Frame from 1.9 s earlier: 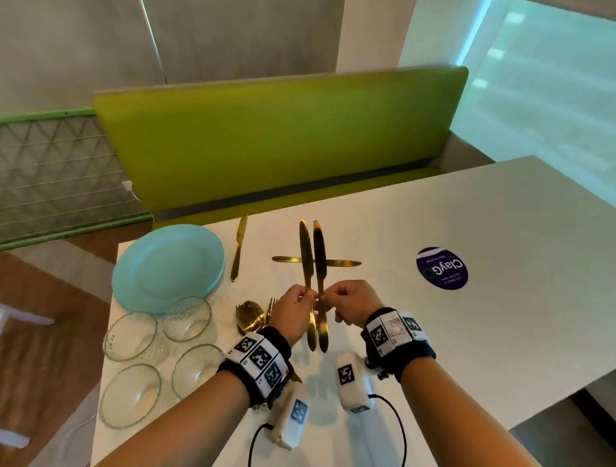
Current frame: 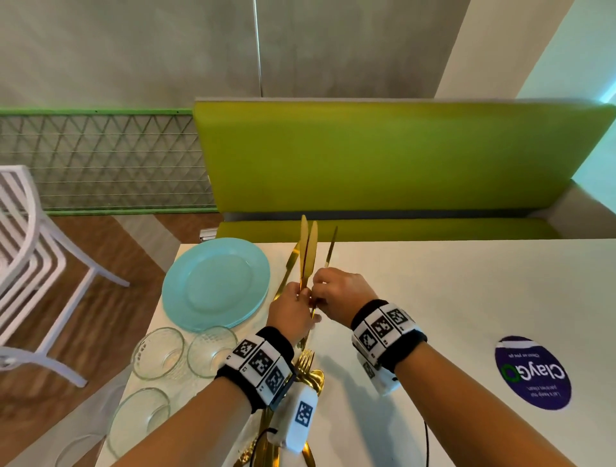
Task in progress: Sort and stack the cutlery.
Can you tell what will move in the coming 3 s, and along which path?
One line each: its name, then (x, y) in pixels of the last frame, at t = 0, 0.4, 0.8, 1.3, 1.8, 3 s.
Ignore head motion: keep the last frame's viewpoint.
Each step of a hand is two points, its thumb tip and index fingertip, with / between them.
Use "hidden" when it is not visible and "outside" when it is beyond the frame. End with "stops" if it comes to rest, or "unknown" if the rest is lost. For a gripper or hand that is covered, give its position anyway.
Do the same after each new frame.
gold knife: (303, 270) (260, 259) (233, 257) (239, 259) (289, 274) (356, 395)
gold knife: (309, 270) (262, 259) (235, 257) (239, 259) (301, 277) (360, 395)
gold knife: (326, 265) (274, 259) (247, 256) (253, 258) (302, 277) (360, 397)
gold knife: (288, 270) (288, 270) (289, 277) (301, 267) (336, 289) (362, 392)
left hand: (306, 286)/(313, 291) (266, 275)/(271, 276) (239, 273)/(244, 279) (242, 272)/(251, 284) (296, 297)/(305, 294) (352, 412)/(366, 411)
right hand: (317, 322)/(317, 311) (299, 268)/(292, 260) (282, 286)/(295, 264) (308, 280)/(308, 269) (334, 298)/(329, 303) (364, 423)/(362, 427)

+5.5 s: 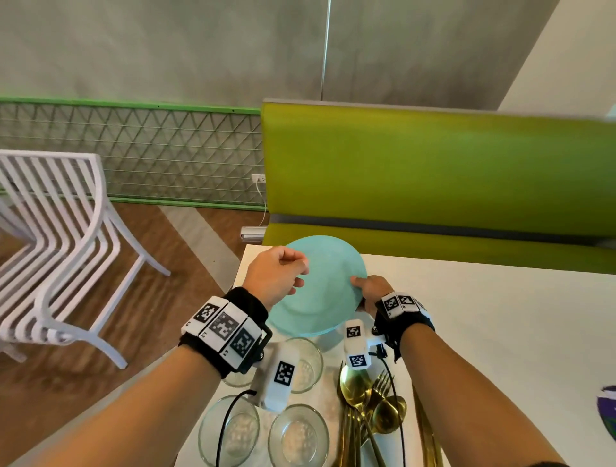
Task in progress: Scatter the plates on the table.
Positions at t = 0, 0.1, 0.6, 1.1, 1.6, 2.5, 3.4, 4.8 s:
light blue plate: (316, 284) (328, 282) (457, 243) outside outside outside outside outside
light blue plate: (316, 286) (328, 283) (446, 239) (568, 304) outside (593, 268) (598, 313) outside
light blue plate: (316, 287) (328, 285) (463, 258) outside outside outside outside (522, 327)
light blue plate: (316, 288) (328, 286) (461, 261) outside outside outside outside (519, 330)
left hand: (305, 259)/(307, 259) (305, 264)/(308, 264) (331, 232)/(361, 250) (561, 318)/(587, 323) outside outside outside (444, 309)/(428, 297)
right hand: (350, 281)/(351, 286) (364, 279)/(366, 283) (567, 284)/(546, 275) outside outside outside outside outside

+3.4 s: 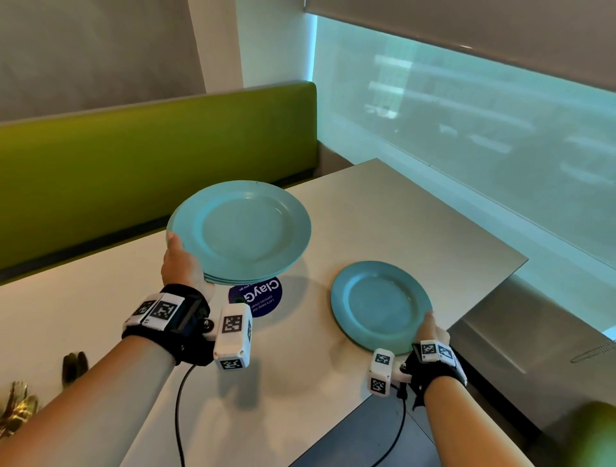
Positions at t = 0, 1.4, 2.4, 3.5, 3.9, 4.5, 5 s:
light blue plate: (240, 230) (250, 316) (234, 398) (229, 383) stops
light blue plate: (240, 233) (22, 273) (44, 289) (238, 211) (292, 209) (304, 221) (296, 219)
light blue plate: (240, 236) (2, 284) (21, 302) (148, 217) (151, 201) (164, 210) (170, 216)
left hand: (175, 233)/(185, 237) outside outside (91, 204)/(116, 211) (84, 193)/(103, 198) (101, 200)/(120, 207) (105, 206)/(122, 214)
right hand: (426, 310)/(423, 330) (283, 364)/(285, 352) (261, 426)/(262, 443) (284, 205)/(283, 205) (292, 235)/(303, 226) (304, 229)/(314, 235) (269, 219)/(285, 226)

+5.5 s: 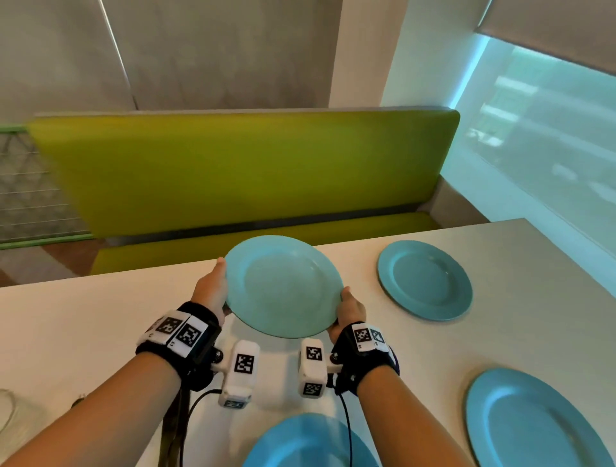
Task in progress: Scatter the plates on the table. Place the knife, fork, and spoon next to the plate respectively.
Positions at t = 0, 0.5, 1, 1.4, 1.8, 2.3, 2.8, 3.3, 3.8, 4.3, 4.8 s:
gold knife: (173, 428) (173, 428) (173, 428) (173, 428) (180, 426) (180, 457) (185, 451) (176, 447) (160, 466) (138, 456) (106, 415)
gold knife: (175, 428) (175, 428) (175, 428) (175, 428) (182, 427) (183, 458) (190, 452) (184, 453) outside (154, 466) (125, 426)
gold knife: (177, 428) (177, 428) (177, 428) (177, 428) (184, 427) (185, 458) (193, 453) (186, 454) outside outside (118, 427)
gold knife: (179, 428) (179, 428) (179, 428) (179, 428) (194, 420) (208, 439) (222, 428) (228, 414) (227, 414) (236, 405) (268, 459)
light blue plate: (283, 286) (278, 303) (274, 301) stops
left hand: (224, 257)/(238, 268) (160, 282)/(163, 286) (129, 313)/(136, 310) (72, 379)/(77, 381) (11, 458)/outside (42, 466)/outside (64, 461)/outside outside outside outside outside
right hand: (342, 289)/(328, 295) (304, 307)/(313, 313) (304, 312)/(307, 326) (194, 413)/(211, 399) outside outside outside outside outside outside outside

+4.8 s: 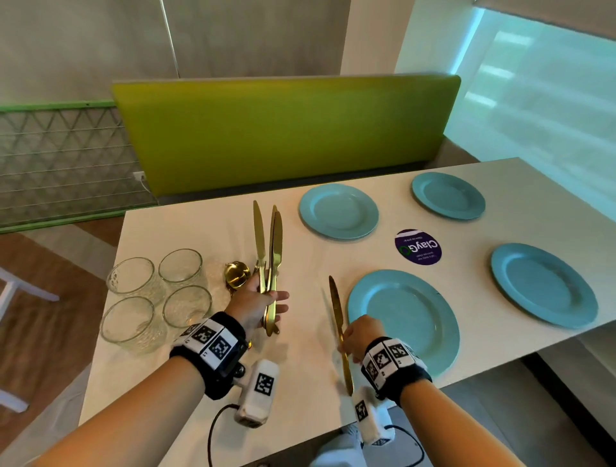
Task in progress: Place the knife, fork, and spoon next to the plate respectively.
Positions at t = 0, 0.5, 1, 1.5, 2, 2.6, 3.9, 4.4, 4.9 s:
gold knife: (261, 262) (267, 272) (270, 267) (294, 237) (251, 176) (222, 164) (228, 170) (247, 175) (334, 190)
gold knife: (274, 268) (279, 280) (282, 277) (303, 242) (259, 178) (229, 167) (236, 173) (254, 175) (346, 197)
gold knife: (270, 268) (276, 279) (279, 277) (318, 256) (307, 216) (291, 219) stops
gold knife: (341, 334) (343, 338) (342, 341) (331, 344) stops
left hand: (273, 294)/(280, 275) (278, 303)/(284, 283) (281, 299)/(288, 278) (303, 269)/(307, 260) (257, 198)/(263, 194) (229, 192)/(233, 185) (234, 198)/(238, 191) (245, 196)/(258, 194) (332, 216)/(349, 223)
right hand: (337, 343)/(340, 343) (347, 344)/(357, 339) (346, 346)/(355, 340) (311, 263)/(301, 263) (308, 220)/(308, 221) (291, 222)/(296, 222) (287, 215)/(290, 219) (266, 185)/(256, 181) (333, 208)/(341, 228)

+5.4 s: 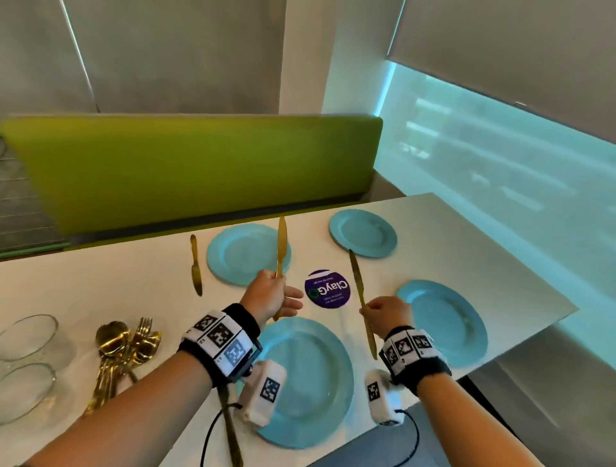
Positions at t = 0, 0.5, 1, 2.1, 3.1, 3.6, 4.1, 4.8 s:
gold knife: (280, 267) (320, 275) (323, 275) (296, 275) (255, 268) (314, 228) (313, 234) (318, 226)
gold knife: (363, 303) (391, 335) (393, 336) (392, 335) (381, 321) (375, 314) hidden hidden
left hand: (283, 275)/(289, 279) (321, 286)/(328, 288) (323, 285)/(329, 288) (296, 285)/(300, 287) (252, 251)/(242, 254) (243, 225)/(242, 227) stops
right hand: (362, 309)/(358, 316) (405, 342)/(399, 341) (406, 342)/(399, 343) (403, 342)/(401, 345) (266, 272)/(263, 269) (312, 230)/(315, 230) (315, 240)/(317, 242) (316, 231)/(321, 236)

